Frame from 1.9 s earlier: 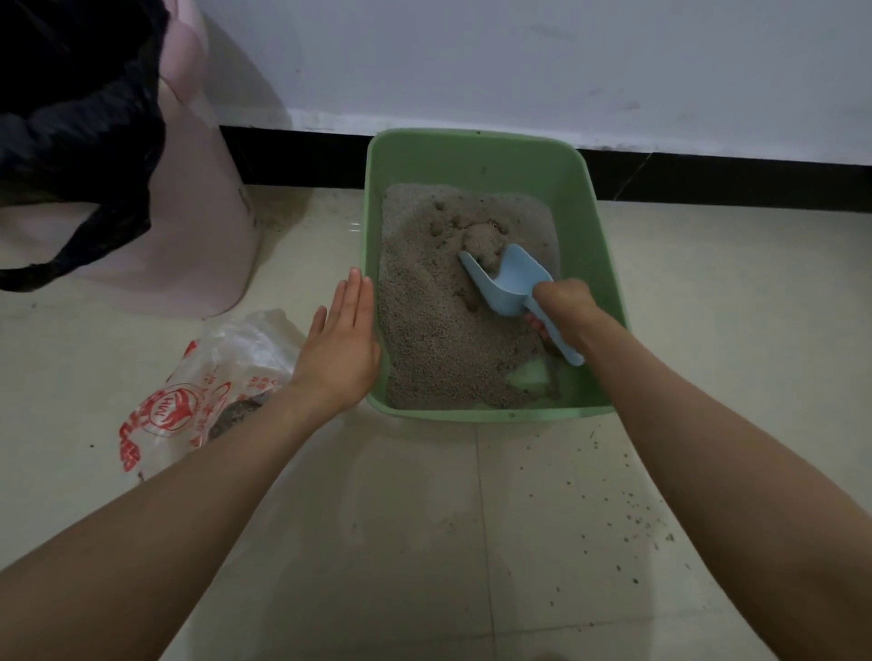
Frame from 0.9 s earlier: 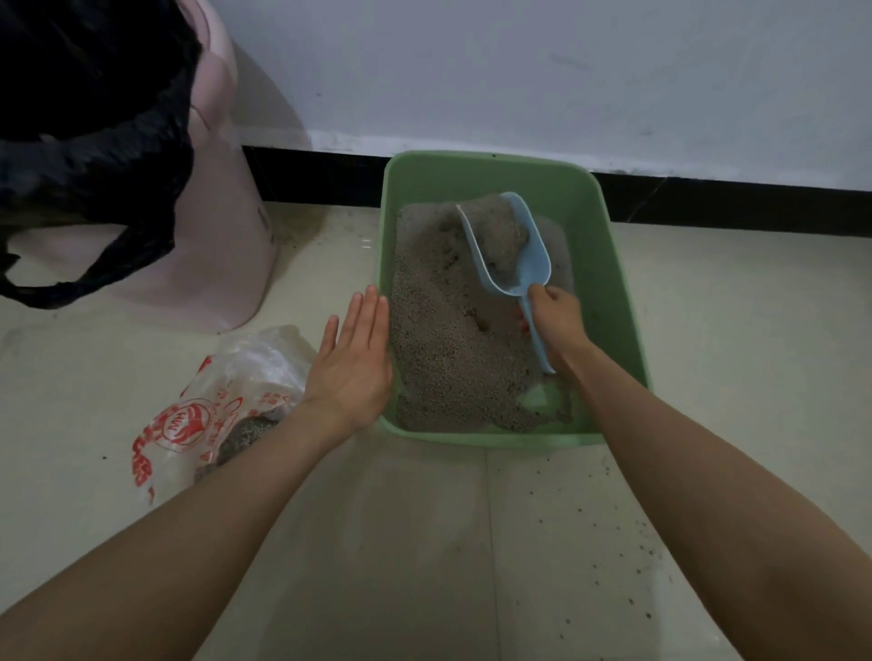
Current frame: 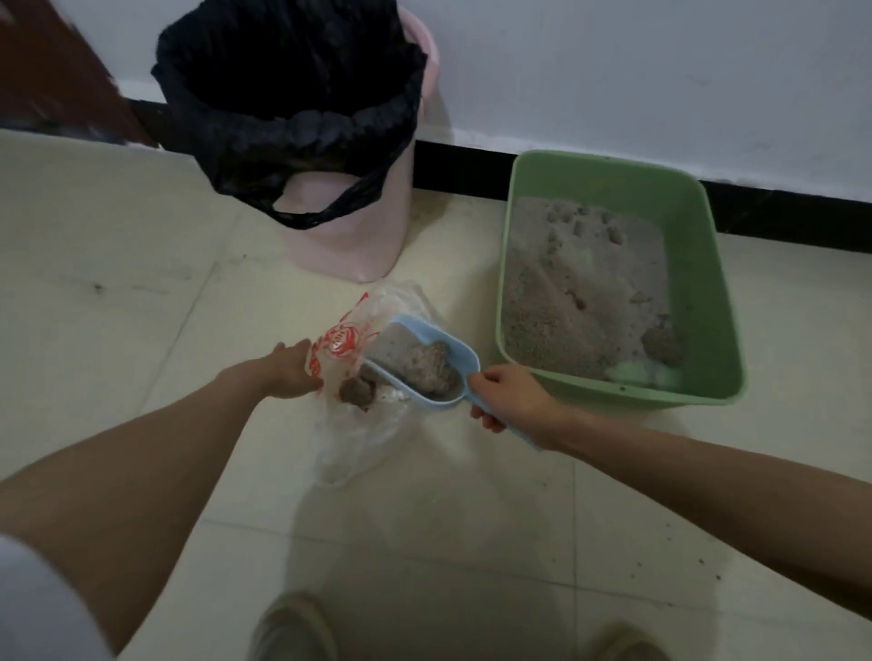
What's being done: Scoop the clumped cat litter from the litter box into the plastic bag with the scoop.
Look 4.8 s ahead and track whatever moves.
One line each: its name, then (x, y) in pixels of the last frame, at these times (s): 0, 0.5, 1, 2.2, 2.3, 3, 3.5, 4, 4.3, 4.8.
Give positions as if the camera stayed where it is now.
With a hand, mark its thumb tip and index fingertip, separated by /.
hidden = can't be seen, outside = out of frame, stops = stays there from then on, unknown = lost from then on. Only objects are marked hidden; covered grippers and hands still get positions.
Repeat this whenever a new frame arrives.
light blue litter scoop: (431, 367) (445, 351) (583, 263) (634, 240) (631, 237) (635, 244) (496, 297) (436, 351) (456, 325) (601, 266)
clear plastic bag with red print: (368, 383) (375, 381) (373, 358) (373, 358) (373, 358) (373, 358) (373, 358) (372, 380) (375, 376) (379, 362)
left hand: (325, 375)/(314, 338) (342, 367)/(341, 340) (454, 316)/(447, 283) (524, 272)/(510, 234) (524, 271)/(510, 233) (520, 269)/(509, 231) (360, 331)/(351, 296) (342, 355)/(338, 340) (330, 334)/(334, 333) (453, 295)/(454, 265)
right hand: (468, 378)/(468, 404) (476, 322)/(481, 320) (628, 266)/(622, 281) (646, 247)/(639, 255) (641, 247)/(630, 260) (651, 264)/(637, 277) (536, 322)/(530, 341) (468, 336)/(467, 335) (495, 307)/(510, 323) (627, 284)/(618, 296)

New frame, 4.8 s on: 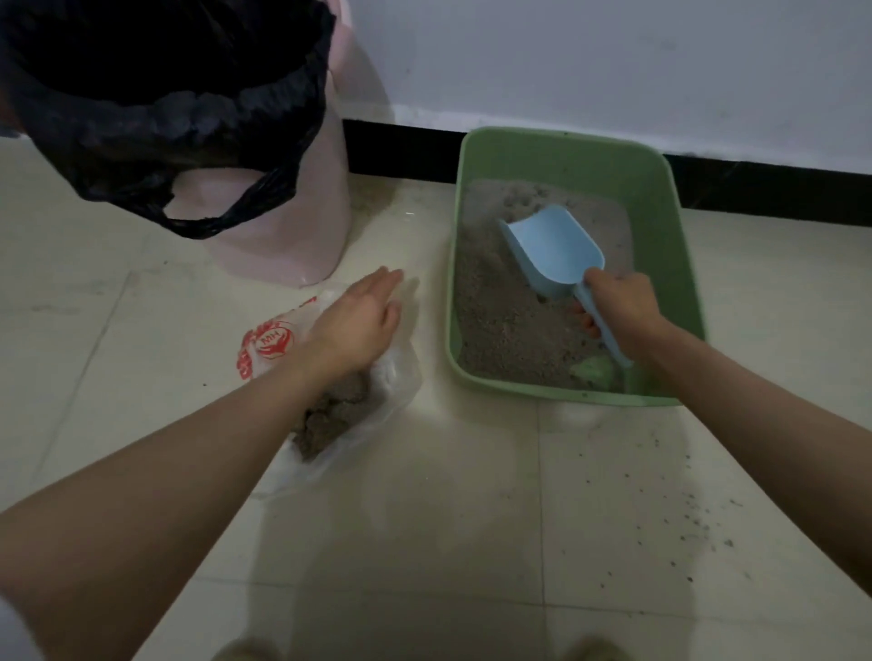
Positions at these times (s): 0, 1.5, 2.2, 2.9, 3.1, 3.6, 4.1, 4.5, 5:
light blue litter scoop: (559, 259) (537, 227) (456, 273) (362, 367) (373, 354) (603, 300) (606, 320) (588, 312) (589, 298)
clear plastic bag with red print: (324, 393) (324, 393) (324, 393) (307, 392) (310, 392) (319, 359) stops
left hand: (396, 300)/(397, 265) (469, 281)/(454, 234) (298, 316)/(302, 283) (235, 369)/(239, 366) (243, 353)/(245, 354) (448, 305)/(443, 265) (458, 279)/(450, 256) (456, 278)/(444, 252) (455, 278)/(444, 250)
right hand: (587, 278)/(578, 291) (554, 253)/(542, 266) (498, 311)/(490, 333) (398, 361)/(399, 346) (411, 343)/(420, 332) (652, 318)/(647, 349) (647, 331)/(642, 355) (623, 325)/(618, 345) (627, 305)/(633, 326)

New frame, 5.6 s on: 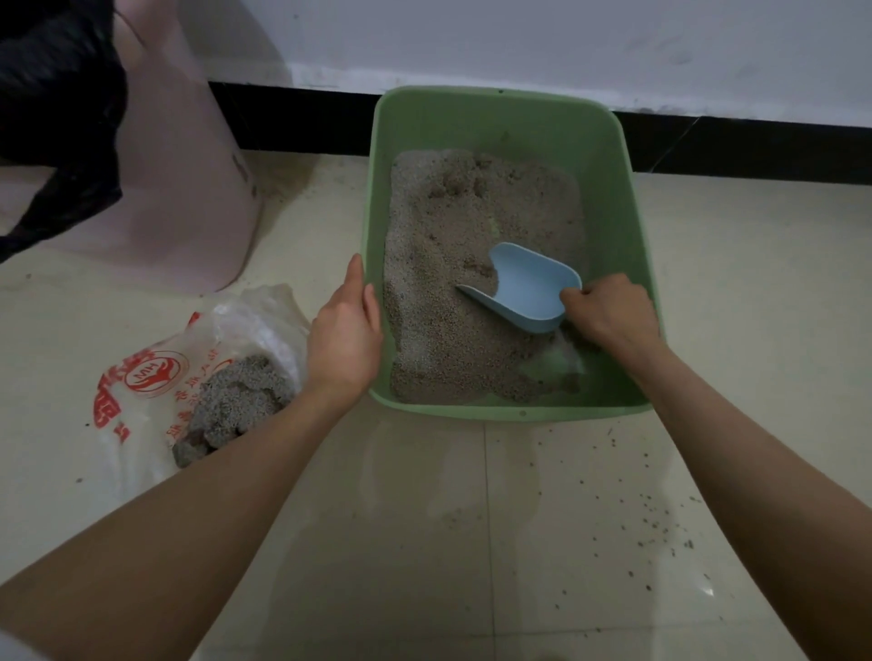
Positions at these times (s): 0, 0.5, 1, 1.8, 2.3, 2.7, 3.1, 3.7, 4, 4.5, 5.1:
light blue litter scoop: (529, 289) (502, 281) (519, 262) (451, 229) (472, 224) (439, 256) (261, 413) (210, 400) (255, 367) (524, 240) (493, 218)
clear plastic bag with red print: (204, 386) (204, 386) (204, 386) (204, 386) (204, 386) (204, 386) (207, 434) (219, 425) (219, 427) (203, 373) (203, 373)
left hand: (370, 281)/(355, 245) (367, 282)/(354, 246) (366, 284)/(352, 250) (367, 286)/(350, 246) (366, 283)/(351, 242) (287, 293)/(301, 286) (118, 395)/(94, 360) (110, 386)/(119, 383) (147, 357)/(155, 360) (369, 267)/(348, 235) (371, 228)/(354, 190)
right hand: (573, 291)/(584, 312) (540, 301)/(552, 318) (563, 297)/(573, 311) (475, 240)/(489, 248) (506, 267)/(512, 282) (496, 292)/(484, 316) (328, 434)/(317, 466) (230, 377)/(246, 355) (298, 343)/(337, 341) (550, 261)/(538, 284) (518, 234)/(513, 245)

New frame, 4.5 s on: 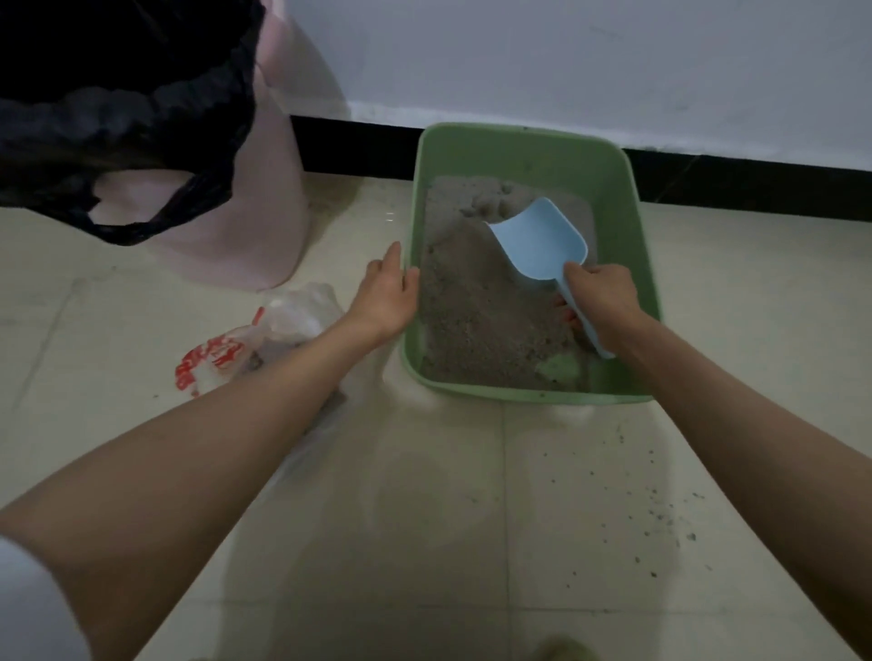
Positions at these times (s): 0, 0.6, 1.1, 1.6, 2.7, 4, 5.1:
light blue litter scoop: (545, 248) (516, 233) (487, 218) (525, 233) (527, 224) (304, 369) (617, 256)
clear plastic bag with red print: (266, 361) (266, 361) (266, 361) (266, 361) (266, 361) (270, 395) (270, 355)
left hand: (414, 266)/(395, 240) (414, 235)/(401, 204) (415, 239)/(403, 207) (413, 239)/(403, 206) (412, 238)/(402, 203) (208, 387)/(199, 394) (411, 301)/(399, 297)
right hand: (567, 265)/(556, 287) (538, 247)/(533, 258) (500, 235)/(491, 248) (537, 244)/(530, 258) (544, 256)/(533, 263) (332, 329)/(332, 322) (665, 236)/(670, 250)

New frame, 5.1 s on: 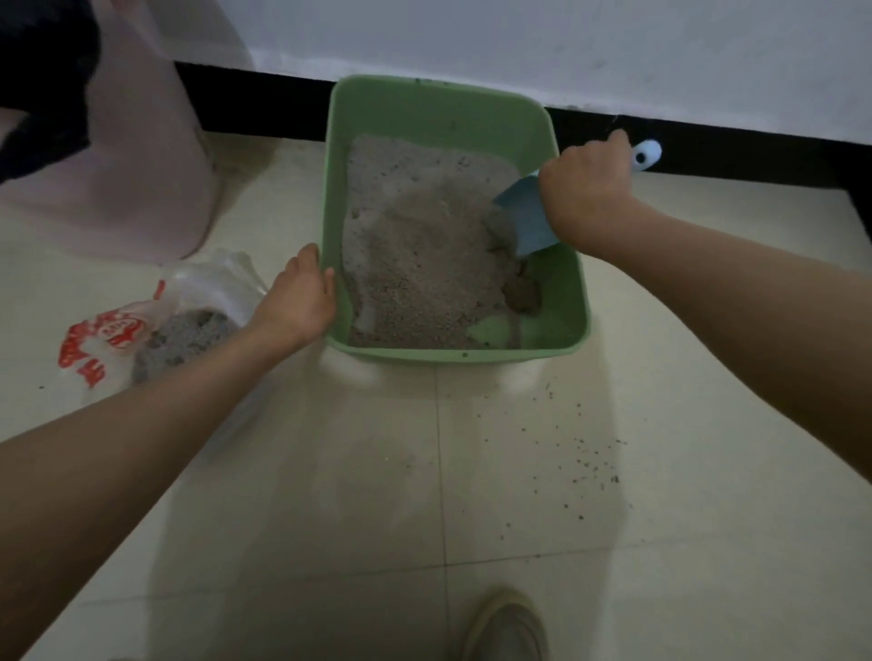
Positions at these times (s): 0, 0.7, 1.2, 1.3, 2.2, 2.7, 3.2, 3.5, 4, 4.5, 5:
light blue litter scoop: (533, 211) (513, 318) (530, 317) (527, 315) (505, 251) (511, 229) (478, 226) (458, 208) (262, 300) (186, 340) (312, 260)
clear plastic bag with red print: (170, 334) (170, 334) (170, 334) (170, 334) (170, 334) (170, 334) (170, 334) (170, 334) (170, 334) (168, 382) (174, 378)
left hand: (328, 267)/(317, 263) (331, 275)/(317, 266) (331, 275)/(316, 265) (331, 277)/(316, 266) (328, 260)/(316, 254) (327, 261)/(318, 255) (324, 265)/(312, 214) (329, 273)/(322, 214) (120, 330)/(111, 289) (81, 366)/(89, 353) (114, 341)/(113, 344)
right hand: (576, 189)/(580, 202) (550, 308)/(545, 312) (559, 308)/(557, 313) (554, 305)/(545, 311) (504, 271)/(487, 279) (507, 267)/(497, 275) (491, 264)/(491, 282) (477, 250)/(476, 274) (314, 320)/(324, 353) (196, 315)/(237, 304) (365, 276)/(381, 317)

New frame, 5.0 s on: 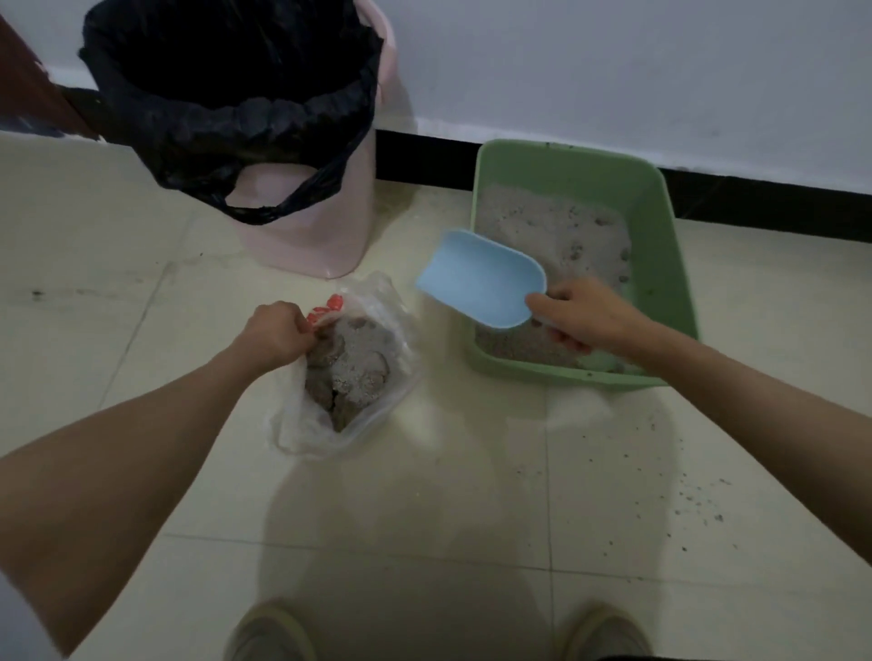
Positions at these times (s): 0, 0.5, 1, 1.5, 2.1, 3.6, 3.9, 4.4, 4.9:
light blue litter scoop: (488, 282) (590, 302) (641, 306) (601, 269) (576, 265) (561, 215) (541, 253) (528, 242) (525, 234)
clear plastic bag with red print: (346, 368) (359, 365) (364, 326) stops
left hand: (311, 333)/(307, 336) (338, 304)/(327, 308) (481, 283)/(458, 253) (478, 276)/(457, 250) (477, 278)/(457, 253) (480, 275)/(465, 253) stops
right hand: (528, 298)/(539, 332) (604, 318)/(609, 344) (649, 328)/(644, 339) (605, 286)/(600, 295) (585, 282)/(575, 298) (566, 242)/(555, 253) (573, 269)/(568, 279) (557, 231)/(560, 239) (563, 237)/(559, 253)

